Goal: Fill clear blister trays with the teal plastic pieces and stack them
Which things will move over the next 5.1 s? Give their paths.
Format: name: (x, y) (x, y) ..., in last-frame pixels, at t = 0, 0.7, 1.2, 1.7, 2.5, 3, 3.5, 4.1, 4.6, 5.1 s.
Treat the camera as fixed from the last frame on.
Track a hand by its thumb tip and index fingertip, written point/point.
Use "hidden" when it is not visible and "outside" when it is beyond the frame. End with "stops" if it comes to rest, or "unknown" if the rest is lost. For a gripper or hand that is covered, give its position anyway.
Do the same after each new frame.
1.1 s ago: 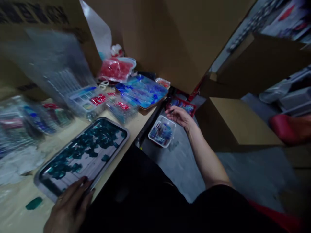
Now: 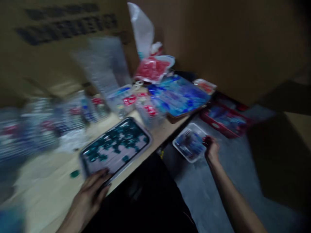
teal plastic piece: hidden (82, 161) (55, 184) (61, 191) (59, 194) stops
teal plastic piece: hidden hidden hidden hidden hidden hidden (94, 165) (59, 185) (68, 182) (69, 181)
left hand: (107, 188)/(112, 178) (85, 164)/(87, 156) (55, 185)/(60, 175) (59, 197)/(65, 186) (65, 189)/(73, 180) (51, 206)/(58, 196) (66, 200)/(72, 190) (55, 190)/(58, 183) (64, 188)/(65, 176) (62, 189)/(68, 177)
right hand: (209, 136)/(205, 137) (100, 166)/(94, 162) (98, 164)/(93, 165) (93, 175)/(87, 176) (77, 190)/(66, 182) (104, 166)/(97, 161) (99, 166)/(95, 163) (75, 178)/(77, 176) (77, 180)/(77, 184) (78, 184)/(74, 182)

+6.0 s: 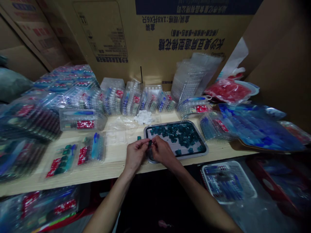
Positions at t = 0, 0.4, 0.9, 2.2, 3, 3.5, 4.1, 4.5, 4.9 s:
teal plastic piece: (150, 142) (150, 144) (139, 149) hidden hidden hidden hidden hidden (137, 145)
teal plastic piece: hidden hidden hidden (153, 139) (151, 143) (150, 146) (149, 140) (142, 145) (136, 154)
left hand: (150, 143)/(150, 140) (149, 143)/(149, 141) (136, 150)/(135, 148) (155, 139)/(152, 136) (150, 146)/(149, 147) (149, 148)/(148, 147) (147, 144)/(150, 140) (141, 146)/(140, 143) (136, 161)/(141, 160)
right hand: (153, 146)/(151, 144) (154, 145)/(151, 144) (163, 138)/(161, 136) (156, 144)/(153, 137) (154, 146)/(151, 147) (153, 145)/(152, 149) (153, 140)/(152, 141) (147, 144)/(146, 145) (163, 145)/(159, 143)

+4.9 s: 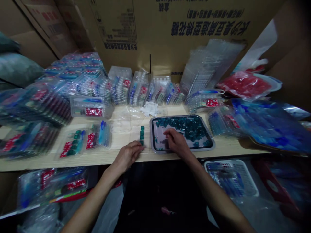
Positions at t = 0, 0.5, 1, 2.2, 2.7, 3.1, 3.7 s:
clear blister tray: (134, 139) (137, 138) (135, 137) (139, 134) stops
left hand: (141, 149)/(146, 149) (138, 150)/(145, 147) (139, 149)/(143, 145) (156, 141)/(157, 140) (161, 133)/(164, 131) (162, 126)/(166, 123) (167, 129)/(170, 126)
right hand: (169, 136)/(164, 134) (164, 145)/(153, 141) (165, 146)/(156, 145) (179, 131)/(176, 126) (169, 137)/(167, 131) (178, 131)/(177, 127) (189, 127)/(185, 124)

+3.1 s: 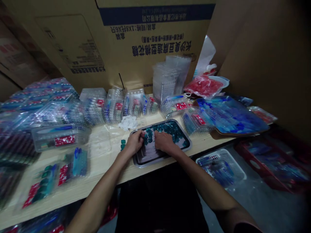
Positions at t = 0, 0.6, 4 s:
clear blister tray: (116, 154) (116, 154) (120, 159)
left hand: (142, 139)/(145, 135) (148, 141)/(150, 137) (130, 156)/(135, 151)
right hand: (157, 140)/(156, 136) (167, 134)/(164, 132) unknown

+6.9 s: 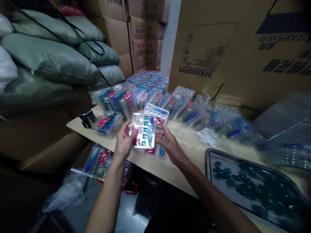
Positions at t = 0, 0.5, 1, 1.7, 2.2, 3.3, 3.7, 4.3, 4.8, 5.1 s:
clear blister tray: (143, 131) (130, 139) (132, 136) (131, 131) stops
blister tray with red packet and blue tool: (143, 133) (130, 139) (132, 137) (131, 132) stops
clear blister tray: hidden hidden (187, 137) (183, 138) (204, 158) (234, 178) stops
teal plastic piece: (146, 124) (132, 132) hidden hidden hidden hidden hidden hidden hidden hidden
teal plastic piece: (145, 130) (131, 135) hidden hidden hidden hidden hidden hidden hidden hidden
teal plastic piece: (145, 137) (130, 140) hidden hidden hidden hidden hidden hidden hidden hidden
teal plastic piece: hidden hidden hidden hidden hidden hidden (240, 166) (247, 169) (211, 155) hidden
left hand: (138, 129)/(132, 121) (128, 134)/(126, 129) (137, 140)/(134, 134) (165, 145)/(157, 135) (195, 153)/(179, 139) (226, 169)/(230, 169) (232, 168)/(229, 165) (237, 172)/(231, 163) (206, 155)/(203, 151) (201, 162)/(207, 163)
right hand: (158, 138)/(159, 124) (170, 149)/(165, 143) (180, 153)/(175, 149) (192, 145)/(190, 134) (217, 165)/(208, 162) (244, 175)/(238, 170) (240, 173)/(236, 166) (236, 171)/(234, 176) (231, 177)/(226, 165) (233, 177)/(226, 167)

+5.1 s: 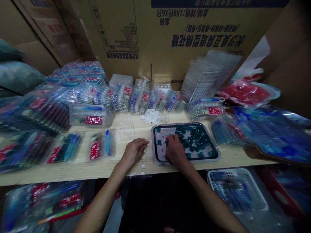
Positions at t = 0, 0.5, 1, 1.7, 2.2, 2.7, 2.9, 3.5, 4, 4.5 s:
teal plastic piece: hidden (162, 140) (160, 145) (161, 151) (155, 152) (145, 150) (145, 149) (145, 148) stops
teal plastic piece: hidden hidden hidden hidden hidden hidden hidden (153, 144) (147, 153) hidden
left hand: (145, 145)/(150, 144) (163, 143)/(162, 138) (160, 145)/(160, 141) (161, 152)/(162, 149) (153, 153)/(154, 149) (144, 152)/(150, 151) (146, 151)/(153, 148) (153, 144)/(152, 140) (142, 149)/(140, 146) (150, 162)/(155, 160)
right hand: (171, 145)/(166, 139) (164, 145)/(161, 136) (161, 146)/(161, 144) (163, 152)/(163, 154) (159, 150)/(158, 153) (161, 145)/(158, 144) (159, 144)/(157, 145) (155, 148)/(153, 143) (157, 144)/(153, 137) (170, 144)/(164, 142)

